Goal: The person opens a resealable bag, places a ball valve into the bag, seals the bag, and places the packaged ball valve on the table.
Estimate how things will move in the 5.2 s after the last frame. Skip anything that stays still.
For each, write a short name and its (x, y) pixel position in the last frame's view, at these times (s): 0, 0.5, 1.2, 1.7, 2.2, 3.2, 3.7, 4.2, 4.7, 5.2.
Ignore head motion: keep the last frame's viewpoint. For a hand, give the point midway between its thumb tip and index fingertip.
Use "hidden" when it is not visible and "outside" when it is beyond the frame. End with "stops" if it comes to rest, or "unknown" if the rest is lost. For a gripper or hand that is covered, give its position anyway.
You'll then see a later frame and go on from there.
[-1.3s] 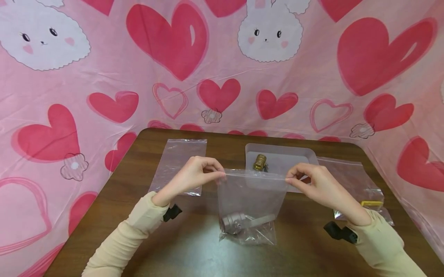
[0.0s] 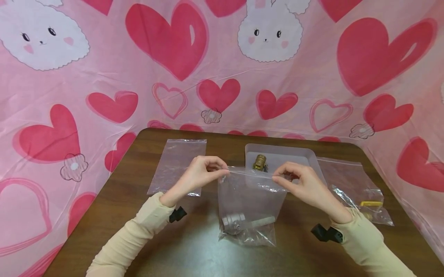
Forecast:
left hand: (229, 174) (230, 175) (235, 177) (238, 178) (242, 179) (249, 181) (248, 182) (238, 179) (228, 180) (224, 175)
right hand: (274, 182) (272, 180) (268, 181) (267, 181) (262, 182) (255, 183) (254, 184) (266, 183) (277, 185) (281, 182)

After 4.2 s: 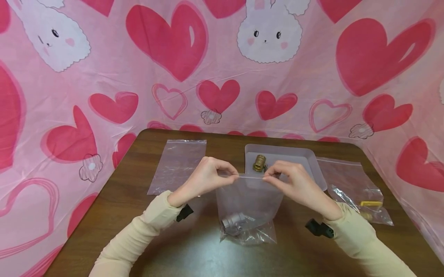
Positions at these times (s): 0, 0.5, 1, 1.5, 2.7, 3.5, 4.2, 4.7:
clear resealable bag containing a silver ball valve: (248, 209) (248, 208) (247, 207) (248, 207) (243, 198) (242, 196) (242, 197) (247, 202)
left hand: (238, 179) (229, 180) (224, 175) (225, 174) (219, 160) (216, 161) (215, 159) (222, 164)
right hand: (266, 183) (277, 185) (281, 182) (282, 185) (262, 208) (258, 198) (257, 200) (264, 206)

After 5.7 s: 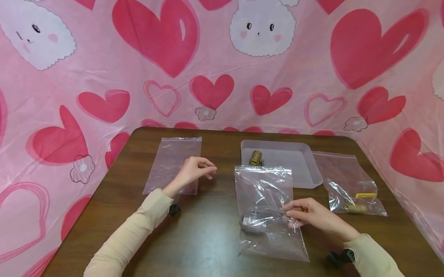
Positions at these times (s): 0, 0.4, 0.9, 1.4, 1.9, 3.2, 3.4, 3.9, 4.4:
clear resealable bag containing a silver ball valve: (268, 212) (291, 219) (311, 220) (318, 221) (318, 217) (313, 212) stops
left hand: (216, 170) (214, 172) (215, 173) (215, 173) (215, 173) (201, 160) (192, 154) (174, 142) (163, 141)
right hand: (287, 214) (310, 222) (333, 226) (338, 227) (340, 226) (279, 213) (259, 209) (220, 193) (200, 187)

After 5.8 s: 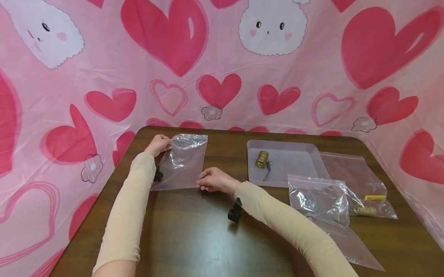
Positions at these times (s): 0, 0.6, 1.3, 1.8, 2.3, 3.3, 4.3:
empty clear resealable bag: (180, 162) (192, 161) (225, 183) (246, 202) (253, 213) (252, 226) (251, 231)
left hand: (170, 144) (175, 135) (206, 148) (222, 166) (225, 181) (233, 193) (238, 196)
right hand: (196, 183) (216, 191) (248, 202) (268, 206) (276, 198) (279, 194) (265, 199)

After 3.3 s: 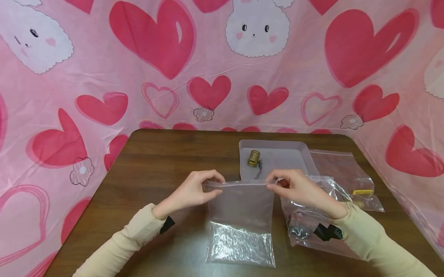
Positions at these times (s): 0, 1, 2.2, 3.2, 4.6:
left hand: (223, 191) (228, 193) (238, 197) (240, 200) (237, 198)
right hand: (267, 190) (254, 195) (247, 195) (247, 195) (250, 203)

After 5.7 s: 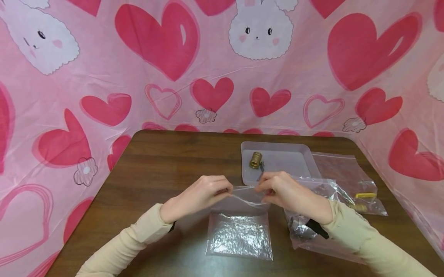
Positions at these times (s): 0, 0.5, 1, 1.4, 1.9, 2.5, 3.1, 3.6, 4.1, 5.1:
right hand: (258, 199) (260, 194) (263, 189) (261, 190) (259, 192) (260, 192) (259, 181) (267, 161) (266, 156) (262, 166)

